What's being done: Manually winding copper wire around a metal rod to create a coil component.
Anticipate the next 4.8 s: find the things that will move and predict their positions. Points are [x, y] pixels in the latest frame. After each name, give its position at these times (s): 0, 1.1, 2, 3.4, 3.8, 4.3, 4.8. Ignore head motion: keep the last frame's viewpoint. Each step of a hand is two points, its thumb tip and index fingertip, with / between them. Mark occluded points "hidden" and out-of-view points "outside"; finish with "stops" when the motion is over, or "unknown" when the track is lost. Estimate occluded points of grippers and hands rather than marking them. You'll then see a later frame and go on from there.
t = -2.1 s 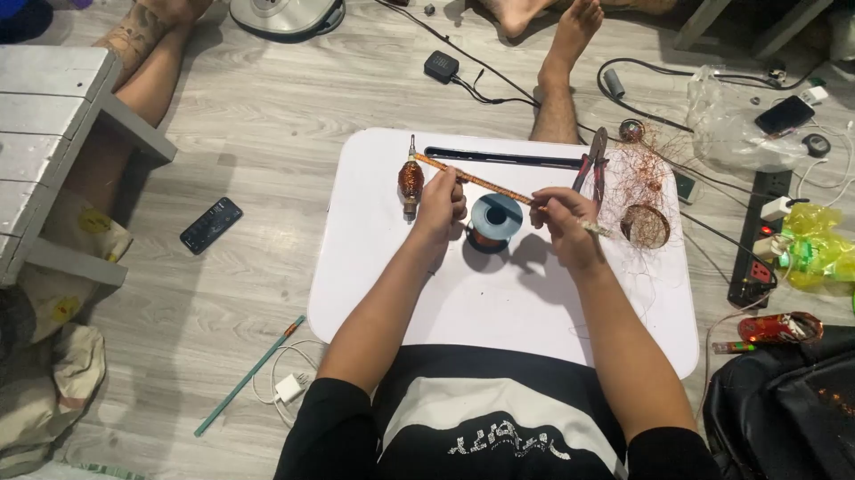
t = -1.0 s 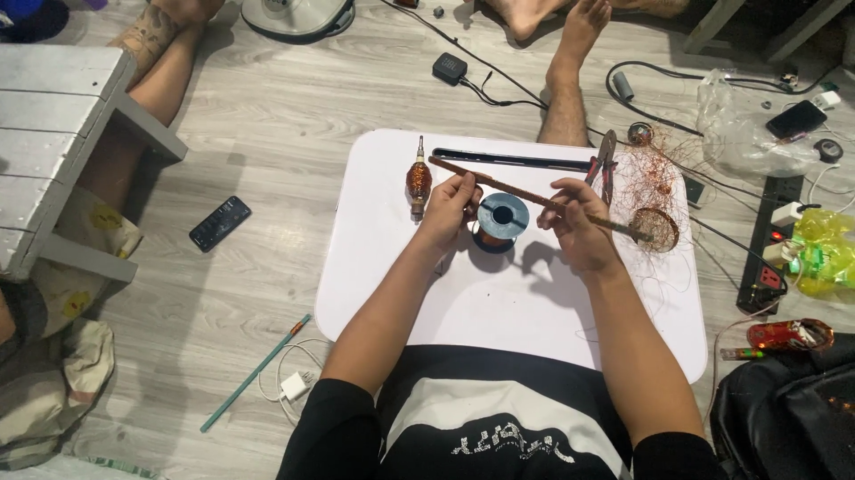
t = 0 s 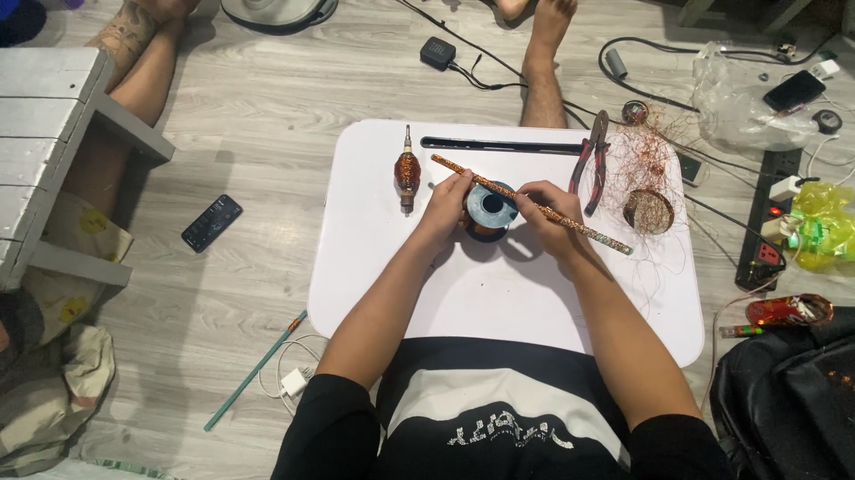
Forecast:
flat metal rod wrapped in copper wire: [532, 204] [534, 200] [532, 196] [544, 188] [530, 199] [537, 188] [531, 185]
left hand: [469, 168]/[473, 190] [468, 162]/[472, 192] [456, 159]/[467, 191] [476, 173]/[478, 180] [460, 162]/[477, 166] [463, 165]/[473, 175] [468, 163]/[475, 177]
right hand: [515, 199]/[515, 197] [516, 199]/[526, 213] [537, 190]/[521, 196] [556, 190]/[560, 171] [520, 205]/[530, 202] [536, 194]/[545, 180] [540, 193]/[550, 181]

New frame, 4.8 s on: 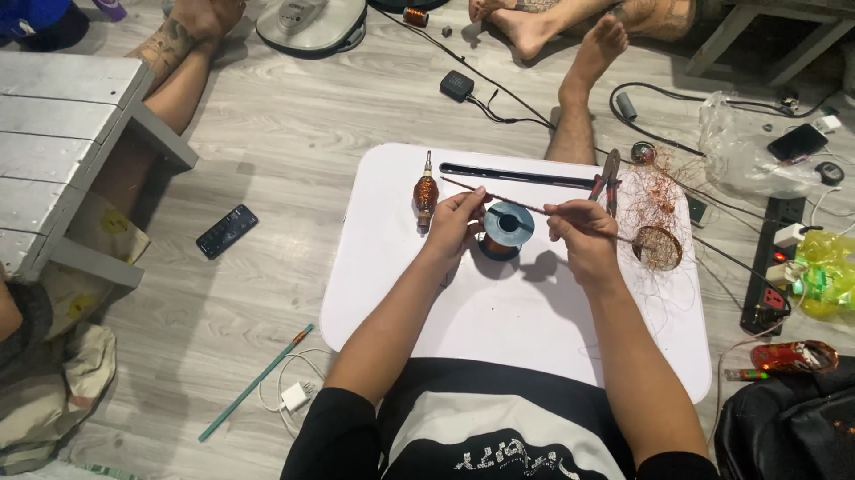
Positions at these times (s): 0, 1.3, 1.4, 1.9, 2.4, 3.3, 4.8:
flat metal rod wrapped in copper wire: [542, 212] [547, 212] [549, 211] [551, 215] [549, 228] [549, 229] [502, 165]
blue spool of copper wire: [505, 229] [505, 229] [505, 229] [505, 229] [505, 229] [497, 244] [536, 275]
left hand: [482, 187]/[488, 201] [490, 200]/[483, 184] [490, 197]/[483, 184] [487, 198]/[485, 185] [480, 201]/[482, 192] [480, 200]/[479, 194] [429, 180]/[424, 177]
right hand: [551, 219]/[561, 209] [578, 208]/[557, 210] [574, 208]/[558, 210] [551, 217]/[563, 207] [533, 232]/[542, 213] [507, 246]/[514, 217] [557, 236]/[545, 248]

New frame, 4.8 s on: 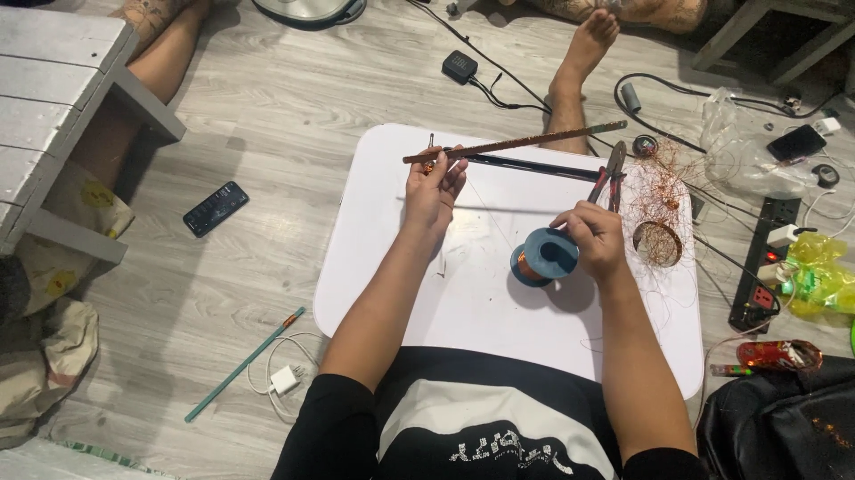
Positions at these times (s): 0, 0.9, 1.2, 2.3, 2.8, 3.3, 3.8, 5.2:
flat metal rod wrapped in copper wire: [516, 143] [590, 200] [582, 207] [555, 199] [559, 193] [567, 198] [568, 200] [573, 204]
blue spool of copper wire: [544, 257] [553, 273] stops
left hand: [439, 155]/[434, 151] [503, 187]/[496, 183] [504, 187]/[506, 177] [490, 169]/[500, 176] [495, 172]/[502, 183] [498, 175]/[503, 189] [501, 176]/[510, 191] [506, 189]/[511, 197]
right hand: [568, 219]/[554, 231] [611, 203]/[593, 187] [628, 196]/[590, 212] [580, 203]/[566, 199] [582, 204]/[583, 198] [572, 207]/[573, 195] [572, 209]/[580, 198] [573, 208]/[574, 191]

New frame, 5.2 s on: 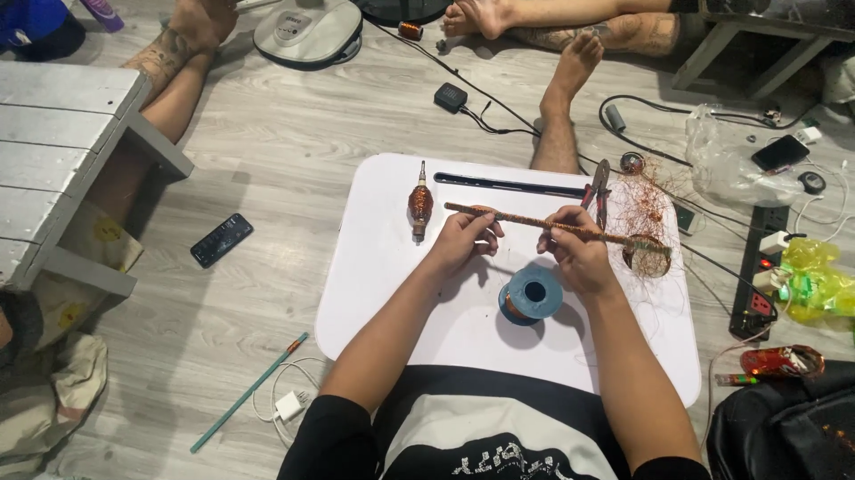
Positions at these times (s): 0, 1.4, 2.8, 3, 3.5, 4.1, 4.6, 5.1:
left hand: [490, 215]/[497, 222] [488, 207]/[501, 231] [474, 200]/[491, 222] [477, 200]/[494, 220] [487, 208]/[501, 223] [490, 217]/[506, 228] [480, 203]/[492, 229] [492, 214]/[500, 227]
right hand: [555, 231]/[555, 215] [551, 231]/[541, 220] [546, 226]/[539, 217] [548, 230]/[539, 222] [559, 222]/[546, 215] [559, 218]/[545, 224] [542, 228]/[539, 232] [560, 222]/[552, 215]

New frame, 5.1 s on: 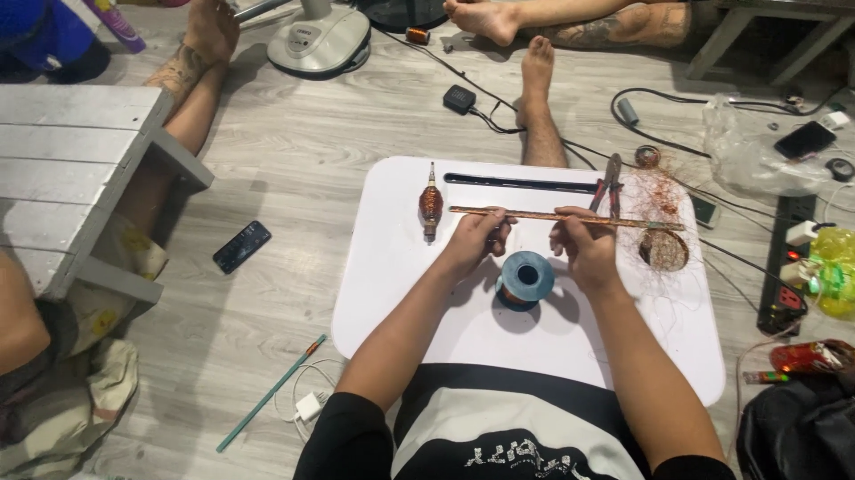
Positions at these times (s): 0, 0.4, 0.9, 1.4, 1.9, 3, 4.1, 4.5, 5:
right hand: [571, 217]/[562, 211] [561, 228]/[553, 221] [569, 217]/[567, 190] [554, 229]/[554, 217] [587, 210]/[567, 226] [554, 220]/[548, 223] [555, 223]/[550, 215] [553, 224]/[548, 217] [570, 211]/[554, 202]

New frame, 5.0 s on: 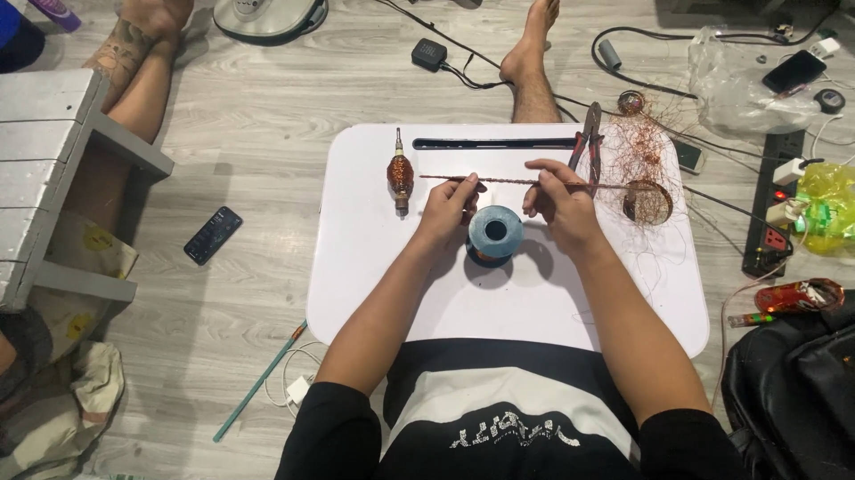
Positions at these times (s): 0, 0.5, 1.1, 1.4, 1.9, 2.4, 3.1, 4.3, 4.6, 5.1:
flat metal rod wrapped in copper wire: [537, 183] [538, 184] [538, 175] [545, 179] [534, 177] [541, 174] [540, 176] [549, 169] [545, 171] [555, 176]
left hand: [472, 176]/[481, 195] [470, 174]/[479, 196] [469, 174]/[484, 188] [465, 173]/[477, 192] [460, 170]/[468, 169] [461, 173]/[466, 166] [428, 164]/[431, 156] [452, 167]/[456, 160] [453, 168]/[457, 150] [457, 172]/[461, 159]
right hand: [545, 173]/[529, 164] [537, 182]/[539, 180] [548, 173]/[553, 168] [559, 169]/[558, 174] [552, 175]/[554, 175] [529, 185]/[538, 156] [514, 202]/[515, 197] [628, 164]/[599, 167] [633, 169]/[596, 161] [649, 174]/[608, 184]

